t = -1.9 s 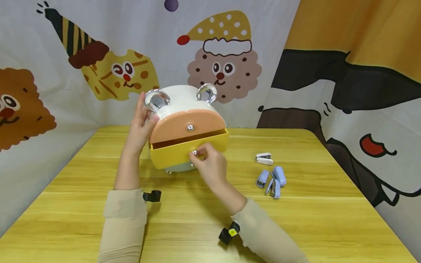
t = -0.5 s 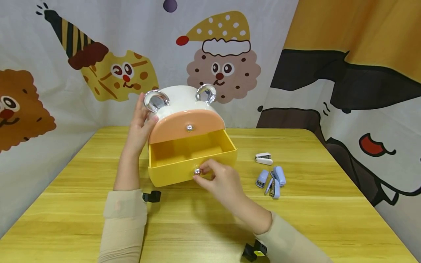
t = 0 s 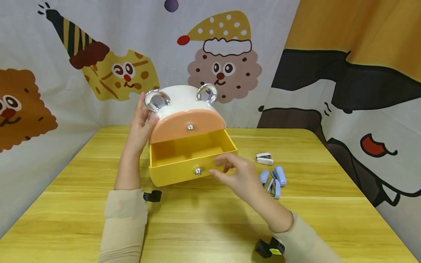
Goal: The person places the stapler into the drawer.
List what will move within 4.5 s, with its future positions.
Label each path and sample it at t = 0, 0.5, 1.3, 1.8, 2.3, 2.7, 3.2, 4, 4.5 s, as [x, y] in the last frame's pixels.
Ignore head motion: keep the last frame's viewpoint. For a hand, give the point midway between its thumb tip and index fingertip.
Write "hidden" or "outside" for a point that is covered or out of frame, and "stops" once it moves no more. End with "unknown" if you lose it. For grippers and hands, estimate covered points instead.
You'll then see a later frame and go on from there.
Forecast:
white mini stapler: [264, 159] [264, 159] [264, 159] [264, 159] [265, 159] [265, 159] [269, 156] [263, 137] [243, 138]
right hand: [213, 168] [245, 151] [267, 145] [271, 150] [270, 155] [269, 158] [272, 152] [268, 135] [249, 136]

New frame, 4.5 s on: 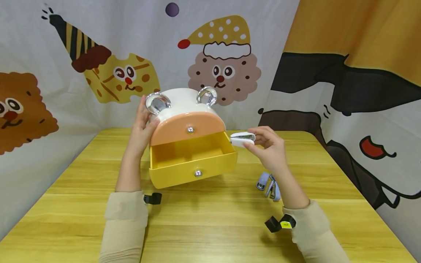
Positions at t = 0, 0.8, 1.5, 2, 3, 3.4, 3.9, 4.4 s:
white mini stapler: [243, 140] [223, 143] [218, 147] stops
right hand: [249, 138] [226, 141] [227, 143] [245, 145] [272, 155] [277, 160] [279, 171] [279, 176]

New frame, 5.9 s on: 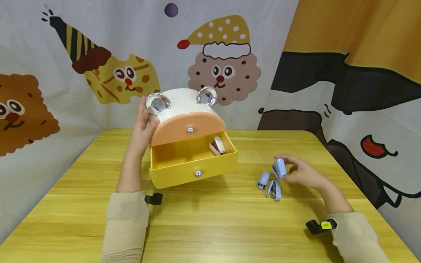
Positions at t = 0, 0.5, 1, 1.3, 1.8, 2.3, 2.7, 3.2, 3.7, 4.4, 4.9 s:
blue mini stapler: [280, 168] [273, 159] [260, 151] [251, 146] [234, 140] [219, 139] [215, 143] [198, 155] stops
right hand: [279, 169] [273, 159] [259, 150] [250, 145] [233, 139] [218, 138] [213, 141] [215, 141] [232, 144] [255, 154] [263, 165]

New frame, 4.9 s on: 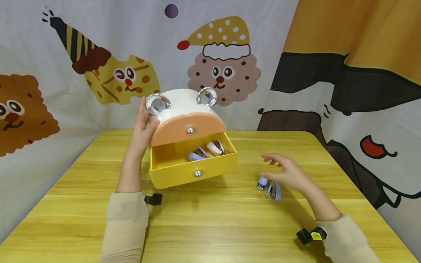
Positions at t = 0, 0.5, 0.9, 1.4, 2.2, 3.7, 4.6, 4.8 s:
blue mini stapler: [262, 182] [262, 182] [263, 181] [263, 181] [264, 169] [218, 145] [186, 150] [182, 151]
right hand: [263, 165] [264, 171] [263, 176] [262, 178] [263, 165] [218, 141] [183, 146] [178, 149]

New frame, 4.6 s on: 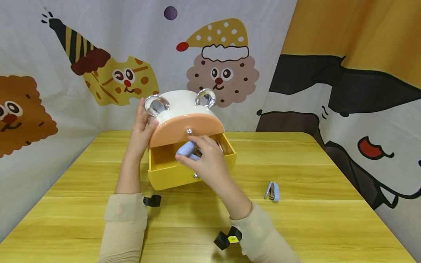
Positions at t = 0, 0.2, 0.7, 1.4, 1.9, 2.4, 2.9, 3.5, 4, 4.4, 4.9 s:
yellow drawer: [191, 165] [191, 165] [191, 165] [191, 165] [191, 165] [192, 165] [192, 165] [190, 160] [188, 155] [188, 152] [187, 150]
blue mini stapler: [185, 150] [181, 152] [182, 155] [185, 160] [185, 160] [185, 160] [185, 160] [185, 160] hidden hidden hidden
right hand: [182, 147] [177, 150] [177, 151] [193, 153] [199, 167] [197, 176] [197, 177] [195, 169] [193, 159] [191, 154] [190, 152]

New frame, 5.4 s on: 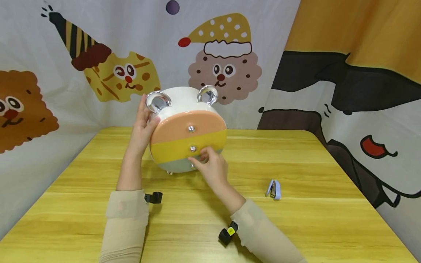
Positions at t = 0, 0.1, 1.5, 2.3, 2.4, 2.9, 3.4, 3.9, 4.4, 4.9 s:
gray-green drawer: [188, 164] [188, 164] [190, 164] [192, 170] [193, 171] [195, 174] stops
right hand: [195, 157] [195, 159] [193, 167] [197, 179] [198, 180] [200, 185] [202, 185] [216, 177] [239, 174] [260, 173]

